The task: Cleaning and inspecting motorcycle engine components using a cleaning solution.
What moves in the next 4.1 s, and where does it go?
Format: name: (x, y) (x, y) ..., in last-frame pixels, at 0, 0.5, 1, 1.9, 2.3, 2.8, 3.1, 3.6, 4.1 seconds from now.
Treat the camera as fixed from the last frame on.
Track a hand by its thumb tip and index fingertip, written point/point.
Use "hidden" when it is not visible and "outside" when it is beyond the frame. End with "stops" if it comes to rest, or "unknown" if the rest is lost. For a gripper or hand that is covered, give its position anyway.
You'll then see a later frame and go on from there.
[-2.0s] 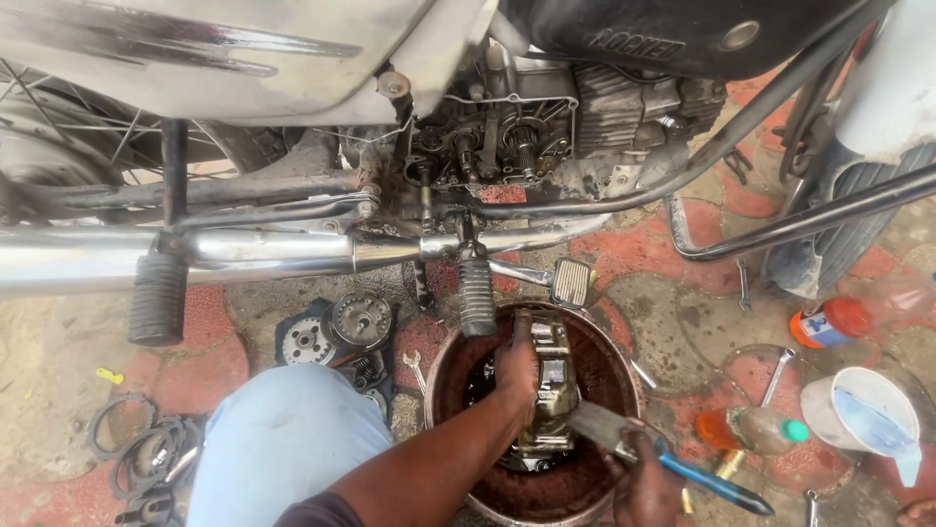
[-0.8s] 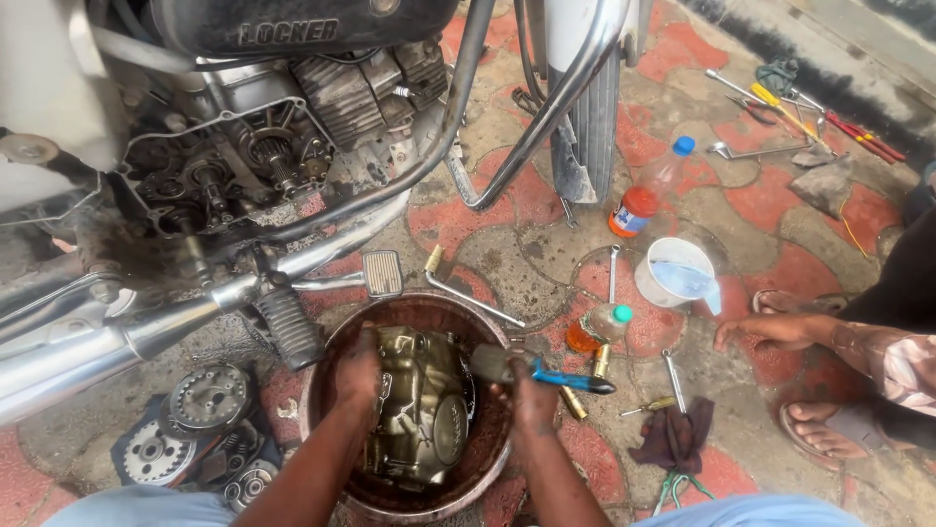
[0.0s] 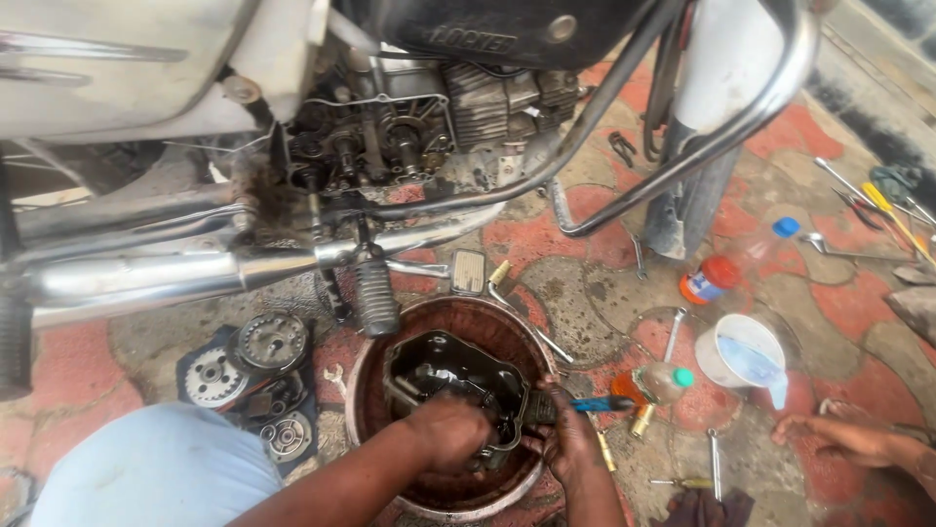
metal engine clutch cover: (456, 388) (448, 415) (438, 400) (404, 372) (412, 375) (437, 407) stops
blue-handled paintbrush: (582, 405) (511, 406) (512, 402) (442, 417) (449, 419) (484, 374) (443, 377) (470, 355) (437, 383)
left hand: (472, 447)/(462, 448) (415, 430)/(449, 376) (400, 383)/(389, 394) (377, 344)/(366, 335) (384, 345)/(376, 339) (408, 367)/(391, 359) (406, 337)/(399, 343) (419, 340)/(406, 362) (420, 340)/(415, 338)
right hand: (553, 377)/(539, 385) (491, 431)/(510, 413) (498, 397)/(506, 394) (423, 425)/(435, 409) (431, 433)/(441, 425) (472, 368)/(470, 357) (428, 387)/(428, 379) (459, 360)/(457, 354) (429, 397)/(436, 386)

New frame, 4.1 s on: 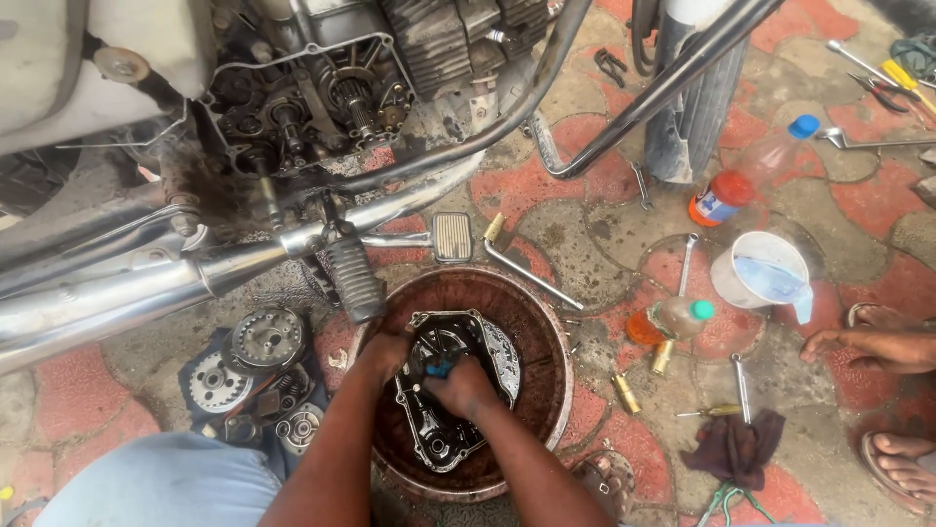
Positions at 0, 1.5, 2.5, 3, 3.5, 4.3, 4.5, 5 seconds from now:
metal engine clutch cover: (443, 392) (450, 403) (457, 405) stops
blue-handled paintbrush: (436, 367) (460, 350) (485, 366) (481, 368) (501, 357) (511, 379) (509, 367) (498, 396)
left hand: (413, 324)/(408, 321) (416, 357)/(415, 351) (455, 358)/(430, 315) (447, 367)/(433, 326) (453, 362)/(436, 327) (449, 370)/(444, 328) (455, 368)/(448, 342) (452, 367)/(446, 325)
right hand: (428, 384)/(435, 370) (448, 353)/(440, 330) (487, 383)/(490, 356) (476, 385)/(476, 357) (495, 371)/(493, 335) (506, 405)/(517, 372) (504, 386)/(514, 350) (495, 416)/(495, 385)

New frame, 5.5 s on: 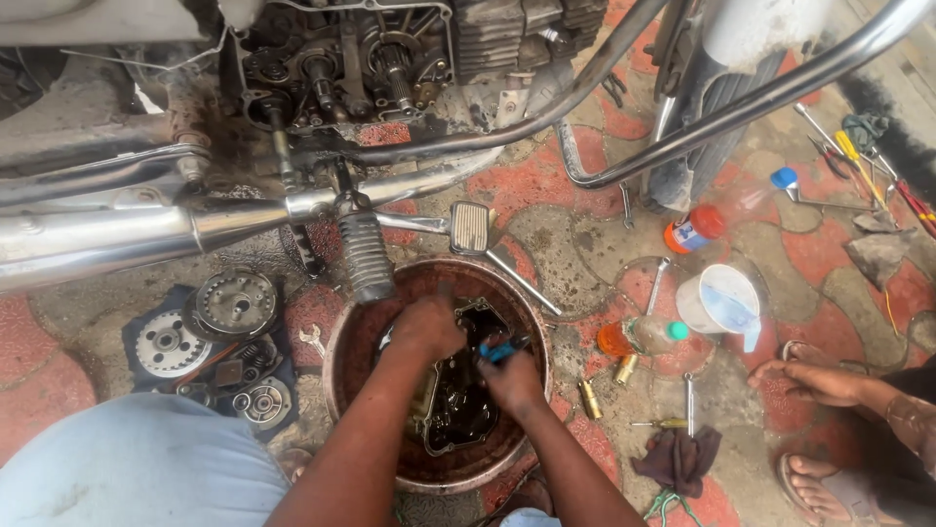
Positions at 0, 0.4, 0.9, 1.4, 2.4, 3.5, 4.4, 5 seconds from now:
metal engine clutch cover: (456, 384) (458, 382) (457, 381) (437, 370) (433, 372) (431, 380) (449, 370) (453, 372)
blue-handled paintbrush: (494, 351) (499, 347) (482, 373) (475, 381) (471, 368) (454, 384) (485, 363) (491, 341)
left hand: (458, 333)/(442, 279) (451, 337)/(435, 284) (466, 339)/(437, 319) (465, 322)/(443, 288) (453, 301)/(433, 286) (473, 318)/(436, 285) (473, 320)/(467, 284) (481, 304)/(447, 277)
right hand: (482, 361)/(481, 351) (480, 353)/(478, 345) (472, 388)/(475, 378) (484, 369)/(457, 348) (494, 374)/(463, 344) (446, 402)/(449, 362) (478, 356)/(483, 328) (487, 360)/(493, 304)

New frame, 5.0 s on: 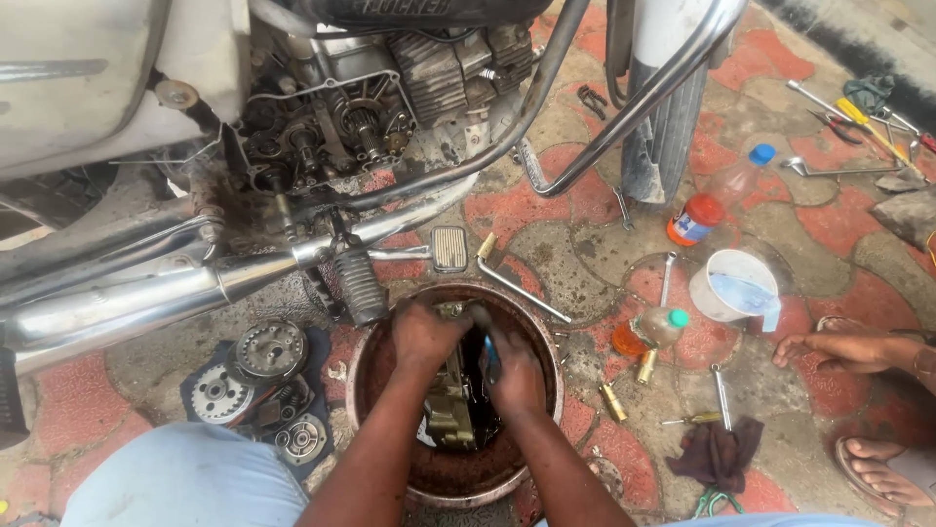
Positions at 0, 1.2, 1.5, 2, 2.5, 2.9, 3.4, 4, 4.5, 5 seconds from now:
metal engine clutch cover: (456, 384) (459, 339) (462, 343) (469, 338) (468, 336) (460, 339) (463, 341) (466, 340) (463, 341) (460, 358)
blue-handled paintbrush: (490, 353) (491, 365) (492, 360) (497, 352) (505, 368) (502, 372) (514, 366) (518, 355) (502, 382) (484, 388)
left hand: (472, 319)/(442, 300) (471, 321)/(437, 283) (472, 328)/(444, 284) (490, 321)/(457, 279) (488, 321)/(456, 277) (485, 319)/(454, 280) (486, 319)/(452, 282) (491, 326)/(457, 280) (483, 329)/(454, 282) (464, 337)/(450, 287)
right hand: (489, 370)/(487, 319) (485, 379)/(484, 352) (484, 374)/(493, 348) (486, 360)/(493, 342) (491, 374)/(495, 360) (490, 379)/(496, 359) (501, 372)/(510, 370) (500, 355)/(512, 337) (493, 391)/(494, 377) (473, 401)/(482, 365)

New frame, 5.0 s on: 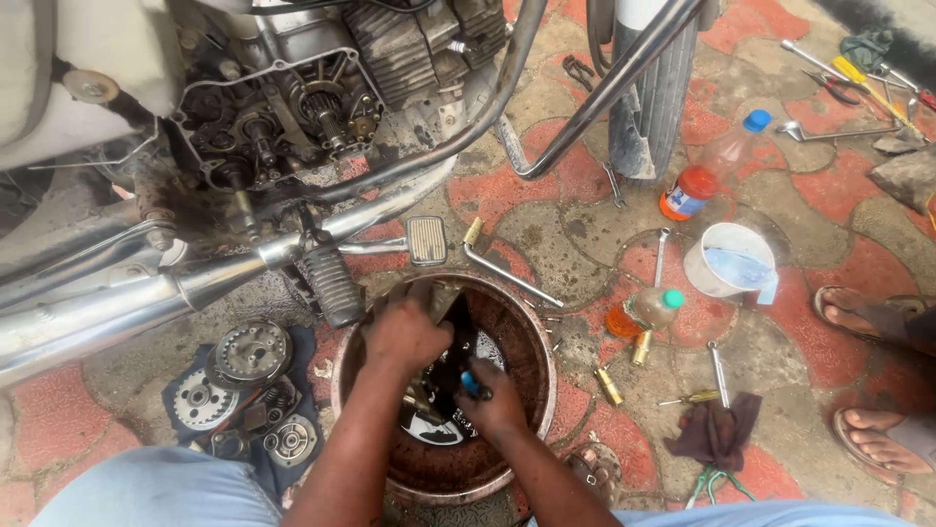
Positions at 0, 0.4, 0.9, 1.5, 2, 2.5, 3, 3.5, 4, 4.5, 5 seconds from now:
metal engine clutch cover: (440, 356) (450, 348) (458, 355) (458, 350) (461, 343) (471, 343) stops
blue-handled paintbrush: (471, 384) (489, 360) (500, 357) (511, 351) (503, 361) (487, 388) (512, 355) (505, 356) (501, 356) (511, 345) (513, 347)
left hand: (444, 333)/(428, 279) (444, 335)/(434, 300) (469, 349)/(459, 278) (430, 337)/(438, 284) (493, 323)/(466, 286) (487, 311)/(462, 281) (495, 313)/(469, 281) (473, 300)/(454, 276) (473, 296)/(457, 282) stops
right hand: (460, 398)/(469, 359) (473, 372)/(477, 349) (489, 375)/(492, 351) (493, 352)/(490, 340) (472, 365)/(468, 361) (492, 400)/(485, 372) (492, 361)/(492, 349) (486, 358)/(483, 348) (487, 356)/(490, 342) (489, 334)/(481, 333) (495, 335)/(489, 327)

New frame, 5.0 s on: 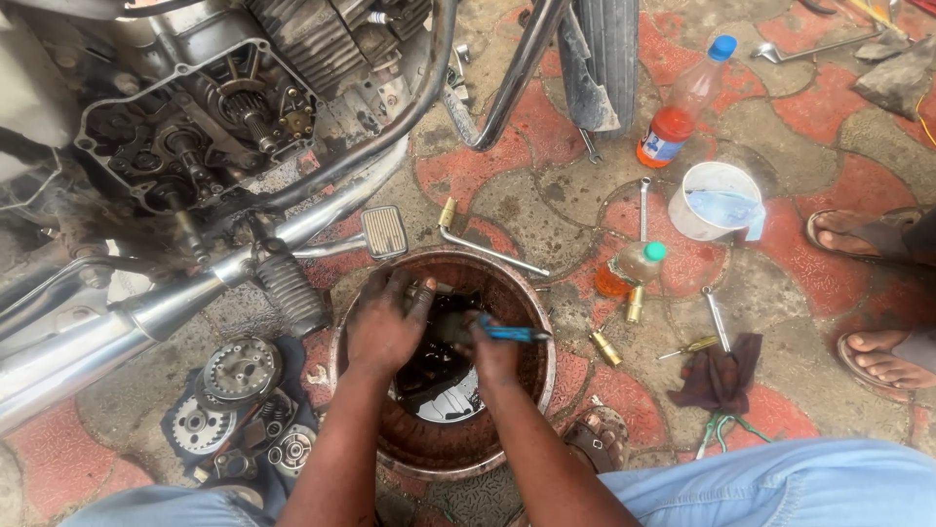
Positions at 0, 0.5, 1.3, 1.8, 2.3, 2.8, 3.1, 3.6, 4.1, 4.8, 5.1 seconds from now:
metal engine clutch cover: (434, 344) (429, 349) (429, 346) (435, 338) (434, 330) (428, 335) (426, 335) (435, 334) (438, 325) (433, 330) (438, 337)
blue-handled paintbrush: (493, 331) (458, 317) (482, 332) (462, 338) (458, 347) (467, 378) (480, 371) (444, 358) (442, 337) (447, 326) (437, 334)
left hand: (429, 285)/(412, 274) (431, 286)/(415, 275) (434, 288)/(415, 273) (433, 293)/(414, 275) (428, 276)/(416, 268) (444, 274)/(417, 266) (433, 268)/(404, 255) (442, 283)/(415, 264) (450, 283)/(424, 259) (461, 282)/(436, 264) (455, 281)/(427, 258)
right hand: (472, 322)/(465, 315) (457, 334)/(453, 320) (458, 338)/(452, 325) (426, 332)/(419, 337) (425, 345)/(416, 354) (428, 369)/(431, 343) (444, 355)/(445, 337) (417, 375)/(417, 368) (402, 348)/(402, 333) (412, 344)/(419, 329) (423, 366)/(424, 345)

